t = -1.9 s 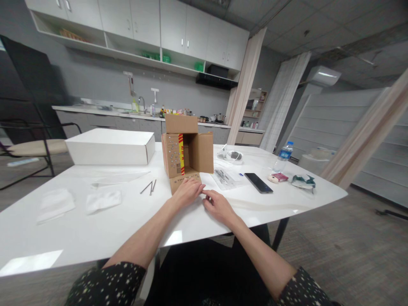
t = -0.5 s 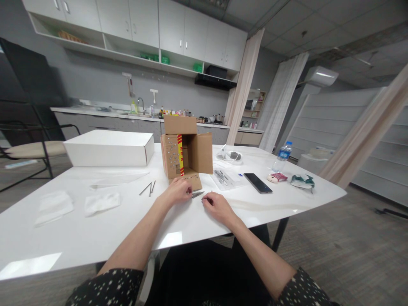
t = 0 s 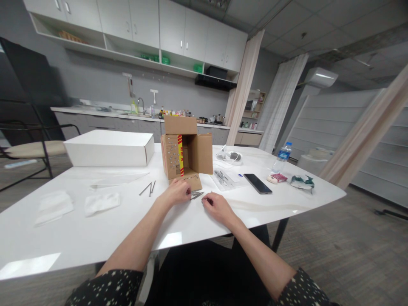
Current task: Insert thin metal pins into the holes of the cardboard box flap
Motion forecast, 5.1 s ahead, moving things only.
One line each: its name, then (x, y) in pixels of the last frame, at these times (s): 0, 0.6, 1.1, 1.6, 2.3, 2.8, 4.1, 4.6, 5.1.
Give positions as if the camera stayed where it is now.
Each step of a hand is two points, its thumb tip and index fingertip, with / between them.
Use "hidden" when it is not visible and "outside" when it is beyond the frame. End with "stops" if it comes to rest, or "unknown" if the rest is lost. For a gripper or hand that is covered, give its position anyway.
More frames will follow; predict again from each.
thin metal pin: (193, 196) (190, 188) (180, 170) (179, 170) (177, 170) (177, 170) (178, 170) hidden hidden
left hand: (190, 194)/(189, 197) (189, 186)/(188, 189) (181, 170)/(182, 171) (179, 171)/(181, 171) (177, 171)/(179, 171) (177, 172)/(179, 173) (179, 174)/(181, 175) (178, 180)/(182, 181) (180, 180)/(183, 181)

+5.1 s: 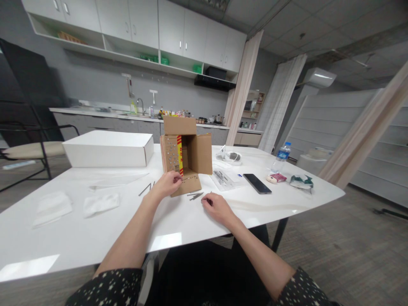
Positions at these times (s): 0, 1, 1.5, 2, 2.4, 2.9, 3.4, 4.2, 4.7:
thin metal pin: (193, 195) (194, 194) (194, 193) (193, 193) (190, 183) (181, 173) (176, 171) (176, 172) hidden
left hand: (179, 181)/(182, 182) (190, 193)/(190, 196) (188, 193)/(190, 195) (188, 192)/(189, 194) (187, 183)/(189, 183) (181, 177)/(182, 175) (175, 176)/(177, 173) (175, 175)/(177, 174) (181, 177)/(181, 178)

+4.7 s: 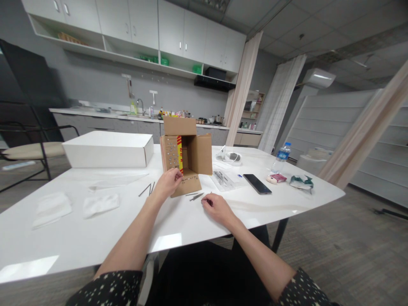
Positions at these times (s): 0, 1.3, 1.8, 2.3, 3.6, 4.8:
thin metal pin: (196, 197) (196, 197) (199, 194) (198, 195) (186, 177) (180, 173)
left hand: (181, 178)/(182, 179) (181, 178)/(183, 179) (198, 192)/(196, 194) (196, 194)/(196, 196) (185, 178)/(186, 179) (181, 174)/(181, 175)

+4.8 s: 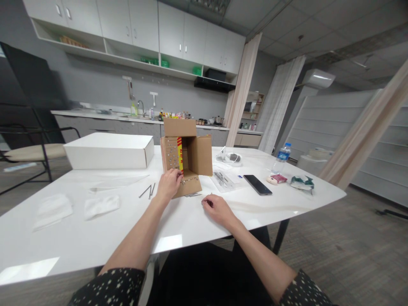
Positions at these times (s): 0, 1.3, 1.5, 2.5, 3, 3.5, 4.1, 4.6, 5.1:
thin metal pin: (194, 196) (194, 196) (194, 196) (194, 196) (198, 194) (198, 194) (198, 193) (196, 183) (194, 179)
left hand: (182, 175)/(182, 176) (177, 174)/(178, 173) (177, 174)/(178, 175) (178, 182)/(182, 183) (196, 193)/(196, 196) (198, 196)/(199, 195) (194, 194)/(195, 194) (194, 186)/(197, 184) (192, 182)/(197, 179)

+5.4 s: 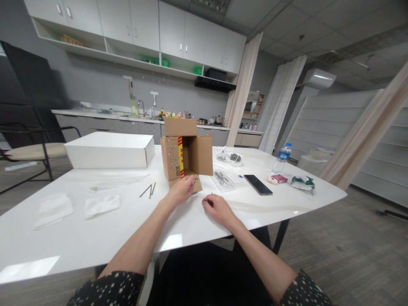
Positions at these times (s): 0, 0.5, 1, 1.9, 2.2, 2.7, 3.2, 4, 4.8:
thin metal pin: (194, 181) (195, 203) stops
thin metal pin: hidden (195, 194) (195, 194) (194, 194) (194, 192) (182, 178) (180, 178) (181, 176) (196, 184)
left hand: (192, 184)/(197, 179) (193, 193)/(195, 193) (190, 191)/(191, 194) (187, 191)/(190, 191) (190, 189)/(191, 190) (181, 182)/(180, 181) (180, 181)/(179, 182) (181, 179)/(180, 180) (194, 188)/(195, 189)

